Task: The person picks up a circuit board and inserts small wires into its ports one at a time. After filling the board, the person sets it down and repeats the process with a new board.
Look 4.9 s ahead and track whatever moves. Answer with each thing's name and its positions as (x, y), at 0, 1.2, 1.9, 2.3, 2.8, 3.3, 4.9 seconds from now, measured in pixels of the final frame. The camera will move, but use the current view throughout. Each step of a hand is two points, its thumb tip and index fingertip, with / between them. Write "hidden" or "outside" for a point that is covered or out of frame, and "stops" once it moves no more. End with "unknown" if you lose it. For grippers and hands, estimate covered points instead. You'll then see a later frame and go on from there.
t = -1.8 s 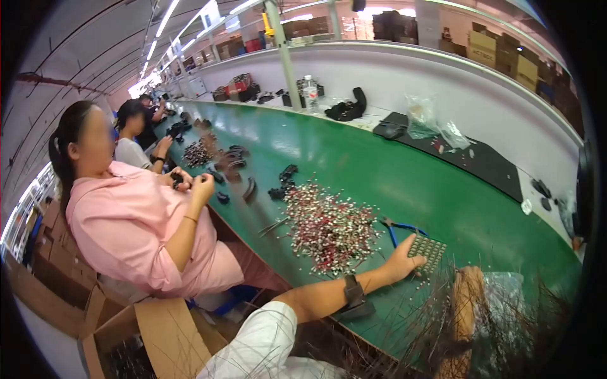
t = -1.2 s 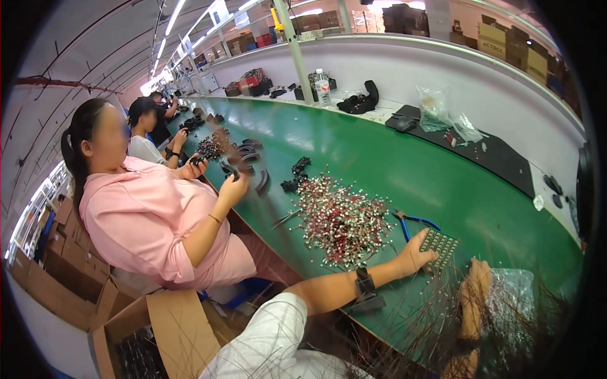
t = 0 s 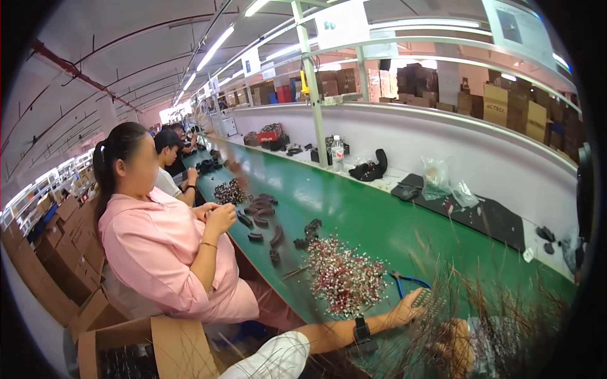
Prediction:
bunch of red wires with white plugs: hidden hidden hidden (457, 322) (472, 315) (475, 311) (471, 316)
right hand: (434, 343)/(445, 325) (451, 336)/(454, 329) (454, 328)/(456, 326) (459, 321)/(460, 319) (472, 316)/(474, 312) (475, 315)/(478, 307) (475, 314)/(472, 308)

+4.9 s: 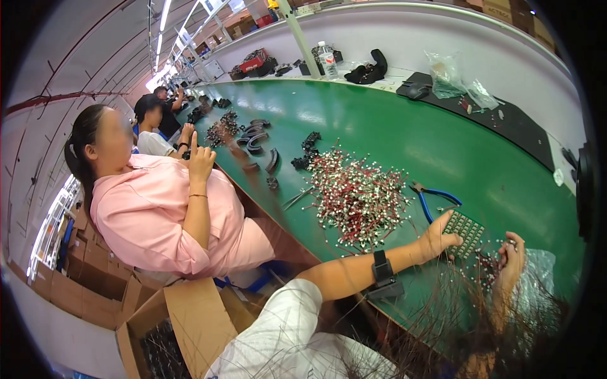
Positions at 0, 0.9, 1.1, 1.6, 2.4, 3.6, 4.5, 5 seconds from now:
bunch of red wires with white plugs: (508, 245) (498, 249) (495, 249) (495, 250) (504, 249) (505, 249) (499, 250) (492, 251)
right hand: (513, 244)/(508, 235) (504, 244)/(498, 242) (501, 245)/(497, 243) (500, 247)/(495, 245) (507, 248)/(504, 242) (504, 248)/(504, 241) (500, 248)/(499, 242) (497, 253)/(495, 252)

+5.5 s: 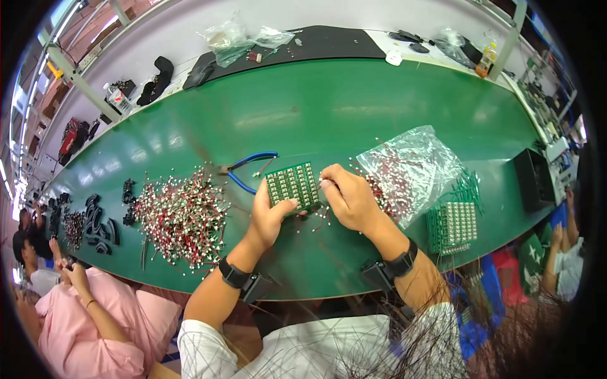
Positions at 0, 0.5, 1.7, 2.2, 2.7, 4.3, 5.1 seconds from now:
green circuit board with white ports: (292, 188) (300, 192) (280, 186) (276, 187) (289, 188) (306, 187) (312, 192)
bunch of red wires with white plugs: (329, 184) (335, 194) (319, 183) (323, 182) (335, 177) (341, 177) (346, 184)
left hand: (294, 201)/(290, 175) (300, 205)/(294, 179) (272, 196)/(276, 177) (267, 184)/(277, 168) (281, 183)/(287, 173) (315, 204)/(314, 174) (318, 209)/(318, 168)
right hand: (327, 182)/(325, 178) (321, 188)/(321, 186) (307, 183)/(311, 182) (315, 179)/(317, 177) (324, 171)/(327, 169) (333, 175)/(333, 171) (332, 174)/(332, 174)

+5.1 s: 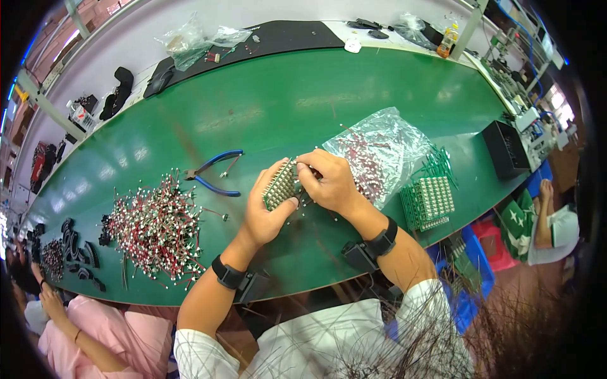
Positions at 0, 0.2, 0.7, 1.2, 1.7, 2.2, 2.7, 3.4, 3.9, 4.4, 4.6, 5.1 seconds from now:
green circuit board with white ports: (281, 186) (280, 185) (282, 187) (282, 187) (281, 185) (283, 187) (255, 175) (273, 182) (282, 185) (285, 185) (284, 185) (251, 172)
red and black wire with white plugs: (297, 163) (296, 163) (297, 163) (297, 164) (293, 161) (295, 162) (273, 149) (289, 158) hidden hidden hidden (267, 143)
red and black wire with white plugs: hidden hidden hidden hidden hidden hidden hidden (294, 168) (296, 166) (295, 166) (296, 166) (271, 149)
left hand: (290, 202)/(284, 161) (292, 201)/(286, 162) (292, 205)/(287, 166) (283, 203)/(287, 164) (285, 206)/(281, 157) (278, 210)/(286, 159) (264, 194)/(251, 149) (278, 203)/(272, 155) (282, 205)/(282, 158) (284, 205)/(285, 158) (282, 206)/(286, 158) (258, 191)/(245, 147)
right hand: (299, 165)/(299, 165) (300, 167)/(300, 166) (300, 168)/(301, 168) (299, 166)/(297, 162) (298, 165)/(297, 162) (298, 167)/(297, 162) (302, 162)/(302, 150) (295, 170)/(300, 167) (297, 168)/(298, 165) (296, 168)/(299, 166) (296, 169)/(299, 167) (300, 167)/(303, 159)

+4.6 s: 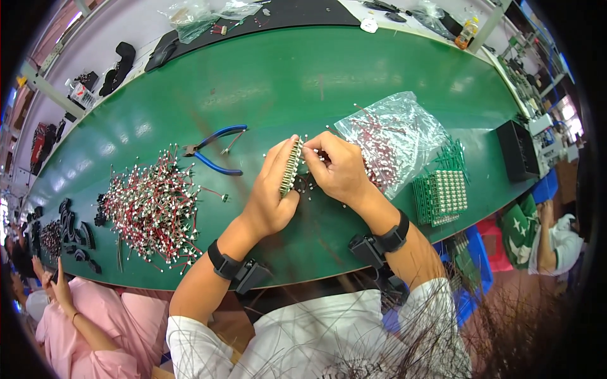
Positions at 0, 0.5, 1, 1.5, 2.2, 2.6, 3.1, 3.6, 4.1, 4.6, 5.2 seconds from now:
green circuit board with white ports: (291, 166) (255, 150) (278, 159) (288, 163) (288, 165) (290, 165) (256, 150) (262, 152) (283, 161) (287, 163) (289, 164)
red and black wire with white plugs: hidden (274, 119) (302, 133) hidden hidden hidden (274, 118) (281, 121) (304, 135) hidden hidden
red and black wire with white plugs: (305, 146) (278, 125) (299, 140) hidden hidden hidden (276, 123) (284, 125) (303, 138) hidden hidden
red and black wire with white plugs: hidden hidden (300, 150) (303, 148) (302, 149) (302, 148) (279, 129) (287, 132) (299, 142) hidden hidden
left hand: (287, 188)/(295, 136) (262, 170)/(250, 122) (276, 181)/(277, 129) (284, 187)/(289, 133) (284, 186)/(289, 134) (281, 187)/(292, 135) (266, 171)/(250, 124) (270, 172)/(255, 123) (282, 183)/(279, 130) (284, 185)/(286, 133) (287, 185)/(288, 133)

